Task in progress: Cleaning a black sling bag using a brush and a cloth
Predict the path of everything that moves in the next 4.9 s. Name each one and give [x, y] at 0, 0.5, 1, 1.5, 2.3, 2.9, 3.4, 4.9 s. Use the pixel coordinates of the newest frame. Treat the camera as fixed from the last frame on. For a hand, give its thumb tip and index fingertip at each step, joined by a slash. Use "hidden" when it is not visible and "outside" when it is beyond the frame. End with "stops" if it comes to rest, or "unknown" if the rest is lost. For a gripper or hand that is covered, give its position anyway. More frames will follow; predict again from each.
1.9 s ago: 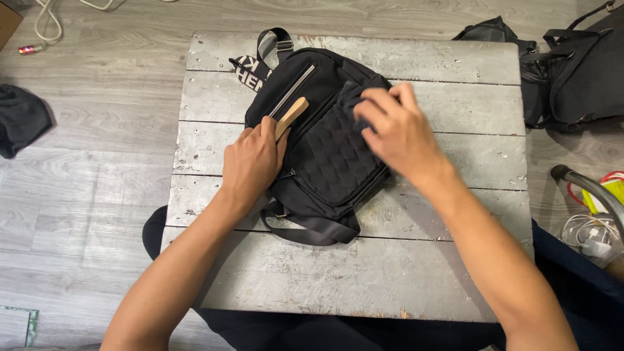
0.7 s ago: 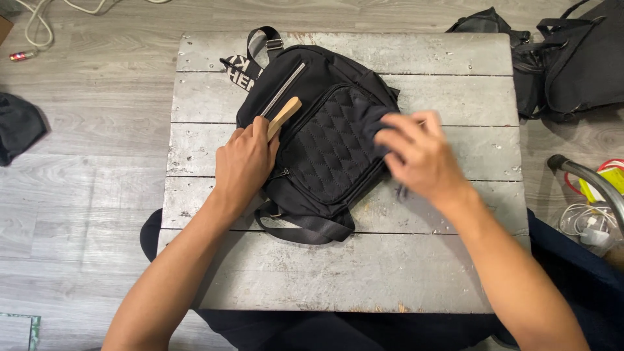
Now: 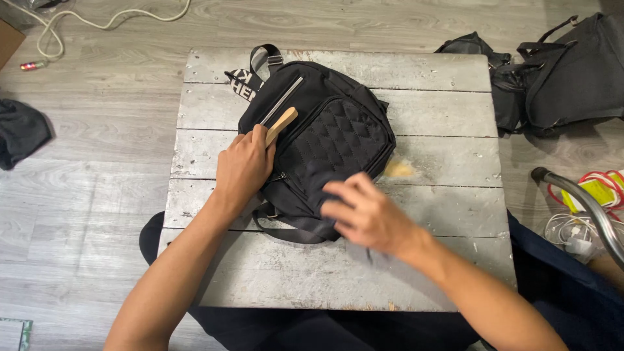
wooden-handled brush: [280, 126] [281, 127] [291, 138] [295, 140] [294, 139] [291, 138] stops
dark grey cloth: [327, 190] [323, 193] [327, 178] [331, 136] [328, 165] [320, 135] [299, 174] [335, 122]
left hand: [272, 144]/[262, 139] [273, 145]/[264, 141] [279, 160]/[271, 154] [283, 161]/[276, 157] [283, 162]/[275, 157] [282, 160]/[274, 157] stops
right hand: [333, 218]/[319, 209] [329, 222]/[321, 215] [329, 195]/[316, 187] [347, 158]/[338, 154] [336, 178]/[330, 178] [331, 159]/[327, 159] [315, 194]/[307, 196] [336, 151]/[326, 149]

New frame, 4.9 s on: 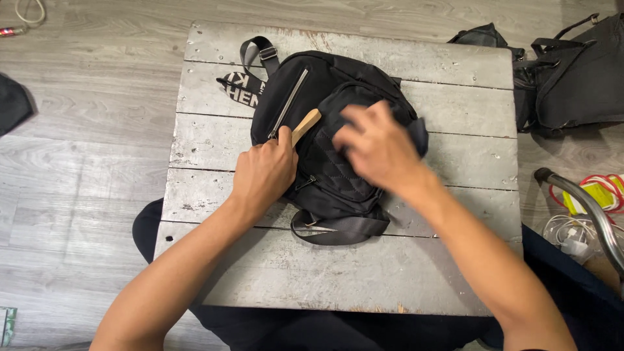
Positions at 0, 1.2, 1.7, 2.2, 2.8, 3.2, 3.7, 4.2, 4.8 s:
black quilted sling bag: [331, 135] [338, 129] [339, 134] [323, 119] [325, 120] [325, 121] [309, 116] [306, 114] [306, 107]
wooden-handled brush: [304, 126] [341, 182] [379, 165] [407, 138] [380, 179] [370, 204] [430, 136] [394, 130] [351, 170]
dark grey cloth: [359, 115] [460, 138] stops
left hand: [290, 150]/[283, 147] [337, 190]/[331, 177] [287, 127]/[276, 106] [288, 159]/[252, 169] [281, 126]/[281, 88] [284, 127]/[281, 85] [281, 153]/[239, 114] [314, 195]/[323, 156] [314, 182]/[324, 154]
right hand: [352, 146]/[343, 143] [346, 220]/[341, 181] [371, 174]/[405, 182] [374, 159]/[405, 138] [378, 172]/[410, 189] [369, 182]/[398, 199] [407, 150]/[437, 149] [401, 150]/[405, 131] [365, 193]/[355, 164]

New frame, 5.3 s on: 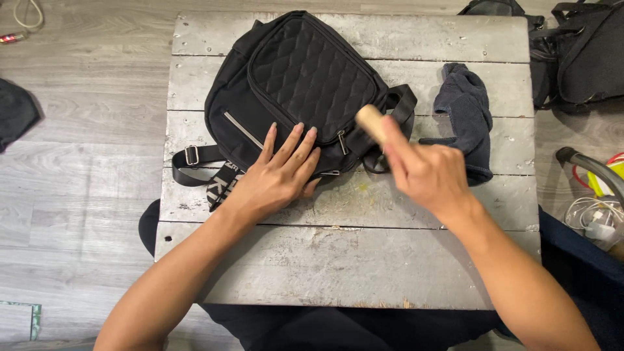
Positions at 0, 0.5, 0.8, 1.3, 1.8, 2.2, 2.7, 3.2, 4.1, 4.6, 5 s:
black quilted sling bag: [296, 96] [303, 99] [305, 99] [314, 107] [317, 105] [319, 105] [325, 107] [328, 107] [326, 111] [327, 113] [315, 114]
wooden-handled brush: [375, 127] [351, 151] [346, 149] [323, 178] [324, 171] [308, 187] [338, 152] [318, 178] [306, 192] [351, 152] [365, 140]
left hand: [315, 177]/[320, 150] [270, 129]/[258, 94] [277, 133]/[238, 87] [282, 138]/[244, 98] [287, 140]/[246, 107] [288, 142]/[246, 106] [287, 151]/[253, 122] [280, 137]/[249, 112] [278, 134]/[257, 105] [296, 136]/[296, 98] [296, 143]/[282, 108]
right hand: [390, 153]/[381, 117] [367, 173]/[349, 145] [363, 170]/[348, 142] [344, 193]/[327, 171] [342, 191]/[322, 165] [327, 206]/[312, 180] [353, 168]/[342, 150] [343, 196]/[327, 177] [329, 211]/[311, 189] [364, 174]/[355, 151] [378, 164]/[367, 139]

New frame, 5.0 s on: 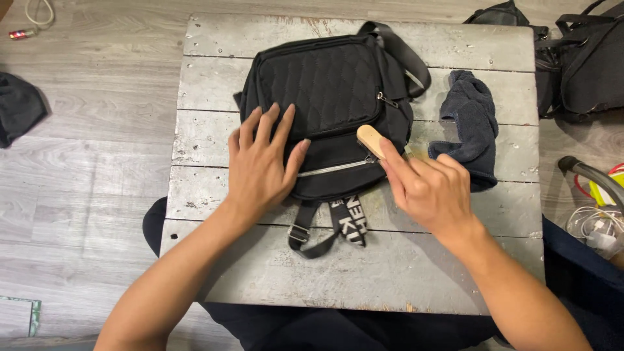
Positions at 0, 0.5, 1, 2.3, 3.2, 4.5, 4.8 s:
black quilted sling bag: [326, 117] [327, 122] [319, 122] [317, 127] stops
wooden-handled brush: [374, 143] [362, 153] [331, 184] [339, 164] [364, 141] [315, 198] [357, 149]
left hand: [306, 144]/[293, 110] [307, 147]/[295, 89] [317, 148]/[267, 90] [307, 148]/[288, 98] stops
right hand: [386, 167]/[376, 143] [382, 166]/[367, 146] [355, 198]/[340, 181] [359, 175]/[345, 157] [378, 159]/[369, 133] [340, 213]/[323, 196] [373, 167]/[365, 146]

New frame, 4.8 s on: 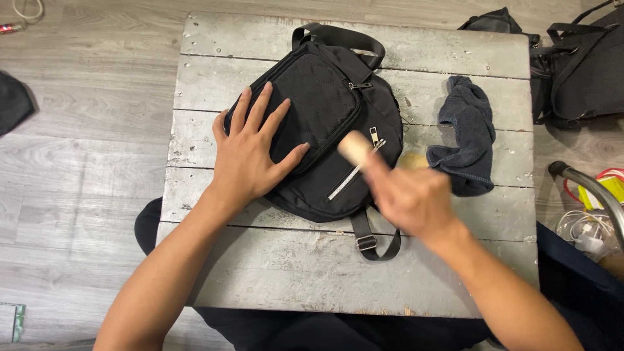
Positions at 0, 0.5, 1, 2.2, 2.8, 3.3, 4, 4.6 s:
black quilted sling bag: [316, 130] [317, 130] [316, 130] [322, 124] [323, 125] [314, 122] [307, 129] [306, 117]
wooden-handled brush: [359, 152] [321, 209] [338, 189] [329, 199] [370, 148] [368, 146] [339, 186] [353, 162]
left hand: [305, 148]/[289, 101] [305, 148]/[289, 101] [305, 148]/[288, 102] [312, 171]/[301, 111] [288, 137]/[268, 91] [281, 139]/[244, 97] [310, 188]/[310, 133] [296, 144]/[303, 122]
right hand: [375, 170]/[367, 150] [346, 222]/[329, 206] [366, 197]/[348, 185] [346, 216]/[336, 201] [386, 170]/[375, 146] [383, 171]/[379, 147] [359, 200]/[352, 179] [368, 183]/[357, 166]

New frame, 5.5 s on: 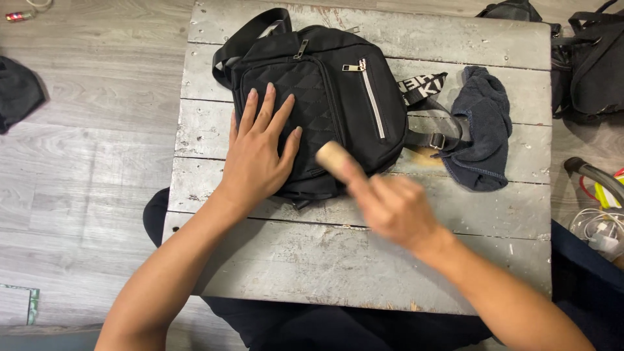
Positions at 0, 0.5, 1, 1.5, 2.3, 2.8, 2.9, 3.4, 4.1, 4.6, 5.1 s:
black quilted sling bag: [318, 112] [303, 122] [306, 111] [304, 112] [304, 112] [303, 113] [302, 112] [285, 114] [285, 117] [295, 140] [311, 166]
wooden-handled brush: [337, 163] [394, 123] [318, 202] [296, 215] [350, 164] [380, 132] [383, 128] [334, 168] [345, 157] [373, 129] [367, 131]
left hand: [298, 131]/[293, 99] [311, 153]/[282, 114] [307, 136]/[314, 111] [301, 134]/[313, 111] [336, 177]/[339, 128] [341, 171]/[349, 127] [342, 169]/[344, 132] [314, 171]/[326, 121] [303, 127]/[301, 85] [326, 161]/[319, 114] [344, 187]/[321, 134]
right hand: [358, 187]/[340, 166] [402, 151]/[402, 120] [349, 216]/[324, 195] [324, 222]/[297, 210] [367, 188]/[353, 162] [396, 157]/[386, 128] [399, 155]/[390, 126] [350, 187]/[336, 164] [363, 178]/[345, 152] [385, 152]/[374, 127] [383, 163]/[369, 135]

